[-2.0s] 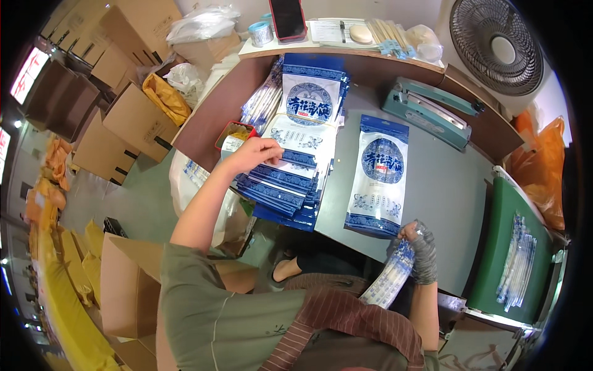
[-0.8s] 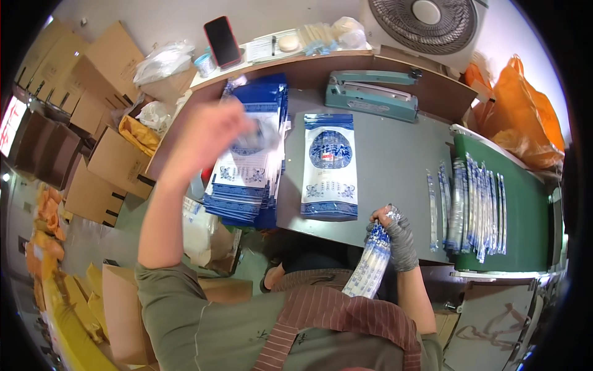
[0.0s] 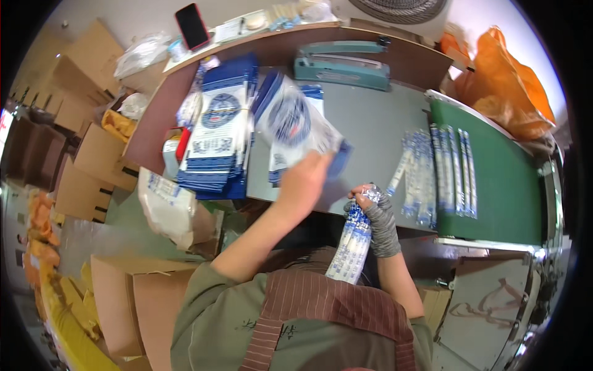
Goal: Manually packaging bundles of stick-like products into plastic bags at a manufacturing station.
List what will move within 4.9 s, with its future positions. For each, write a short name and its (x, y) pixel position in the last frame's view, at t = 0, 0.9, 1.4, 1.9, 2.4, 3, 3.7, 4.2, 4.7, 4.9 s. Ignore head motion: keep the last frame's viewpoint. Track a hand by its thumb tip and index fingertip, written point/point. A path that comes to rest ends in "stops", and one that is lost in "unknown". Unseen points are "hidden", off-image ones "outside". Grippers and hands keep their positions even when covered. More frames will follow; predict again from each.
blue and white printed plastic bag: (295, 125) (363, 141) (351, 152) (388, 145) (325, 43) (297, 118) (280, 121) stops
bundle of wrapped chopsticks: (355, 239) (350, 231) (348, 217) hidden hidden hidden hidden hidden hidden hidden
bundle of wrapped chopsticks: (434, 174) (434, 174) (434, 174) (434, 174) (434, 174) (434, 174) (403, 154) (469, 95) (364, 196) (336, 207)
left hand: (315, 176)/(320, 162) (353, 194)/(359, 186) (338, 207)/(340, 178) (346, 120)/(366, 105) (268, 13)/(292, 2) (329, 164)/(334, 149) (366, 151)/(360, 124) (376, 130)/(368, 98) (368, 236)/(382, 230) (318, 211)/(323, 199)
right hand: (362, 197)/(359, 192) (349, 212)/(361, 193) (363, 200)/(376, 185) (421, 141)/(413, 126) (354, 13)/(346, 7) (419, 248)/(428, 245) (394, 174)/(404, 164) (364, 113)/(388, 91) (374, 161)/(384, 140) (353, 175)/(352, 172)

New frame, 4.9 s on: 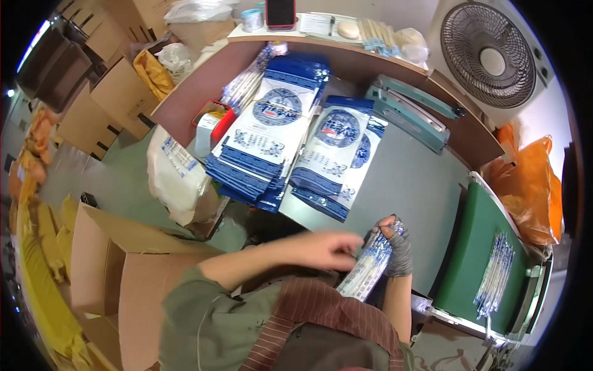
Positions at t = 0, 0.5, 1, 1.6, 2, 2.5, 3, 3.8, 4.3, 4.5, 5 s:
bundle of wrapped chopsticks: (371, 264) (355, 258) (354, 257) (367, 274) (382, 288) (388, 298) (368, 281) (339, 270) hidden hidden hidden
blue and white printed plastic bag: (271, 119) (271, 118) (275, 115) (258, 60) (396, 103) (403, 213) (386, 197) (380, 216) (380, 261) (421, 205) (393, 153)
left hand: (347, 255)/(353, 243) (236, 151)/(237, 148) (249, 137)/(256, 134) (239, 13)/(247, 11) (414, 48)/(419, 42) (381, 253)/(388, 245) (378, 228)/(382, 224) (321, 252)/(331, 237) (327, 273)/(333, 268) (441, 211)/(444, 173) (371, 175)/(367, 172)
right hand: (387, 229)/(385, 224) (371, 217)/(372, 213) (371, 220)/(371, 216) (387, 237)/(386, 233) (404, 253)/(403, 249) (401, 269)/(400, 261) (380, 240)/(378, 236) (350, 278)/(371, 262) (376, 303)/(378, 295) (459, 227)/(456, 210) (419, 263)/(424, 264)

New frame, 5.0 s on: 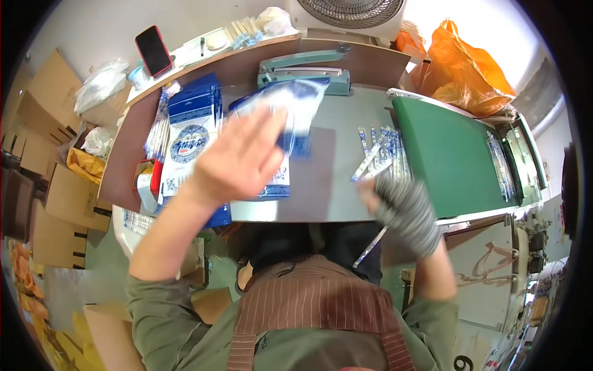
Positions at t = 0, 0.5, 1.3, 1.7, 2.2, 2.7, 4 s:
blue and white printed plastic bag: (283, 113) (277, 137) stops
bundle of wrapped chopsticks: (385, 156) (385, 156) (371, 164) (358, 162) (368, 138) (369, 186) (305, 225)
single wrapped pair of chopsticks: (372, 245) (392, 204) hidden hidden hidden hidden hidden
left hand: (272, 141)/(266, 141) (329, 181)/(323, 158) (373, 145)/(350, 126) (362, 128)/(354, 128) (364, 167)/(359, 147) (355, 193)/(357, 186) (327, 232)/(337, 230)
right hand: (372, 191)/(380, 190) (382, 223)/(391, 221) (390, 153)/(402, 156) (346, 138)/(356, 136) (357, 138)/(372, 112) (514, 200)/(513, 198) (305, 185)/(298, 170)

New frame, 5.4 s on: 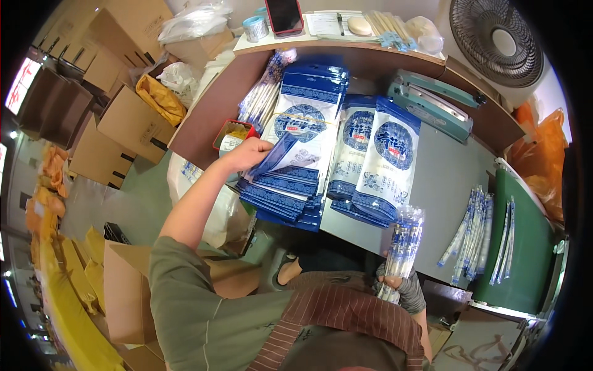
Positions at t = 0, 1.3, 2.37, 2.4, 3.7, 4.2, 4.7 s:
bundle of wrapped chopsticks: (402, 252) (431, 281) (428, 275) (428, 276) (416, 300) (414, 293) (399, 301)
blue and white printed plastic bag: (298, 132) (436, 210) (428, 222) (422, 224) (460, 255) (456, 263) (433, 253)
left hand: (275, 161)/(276, 159) (427, 251)/(433, 246) (434, 262)/(430, 258) (434, 263)/(430, 259) (420, 286)/(449, 288) (402, 296)/(412, 292) (391, 290)/(394, 287)
right hand: (388, 280)/(388, 252) (419, 295)/(435, 283) (414, 292)/(429, 284) (414, 292)/(430, 283) (408, 303)/(416, 283) (396, 307)/(395, 294) (417, 297)/(425, 291)

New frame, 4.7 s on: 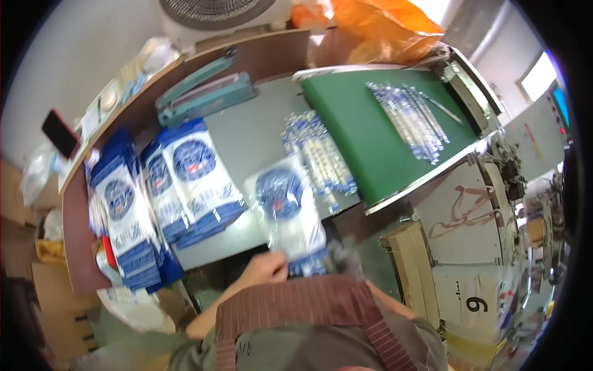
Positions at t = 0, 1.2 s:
blue and white printed plastic bag: (287, 209) (209, 161)
bundle of wrapped chopsticks: (409, 121) (419, 101)
left hand: (284, 265)/(283, 262) (196, 215)/(200, 190)
right hand: (324, 245)/(327, 234) (425, 120)/(429, 104)

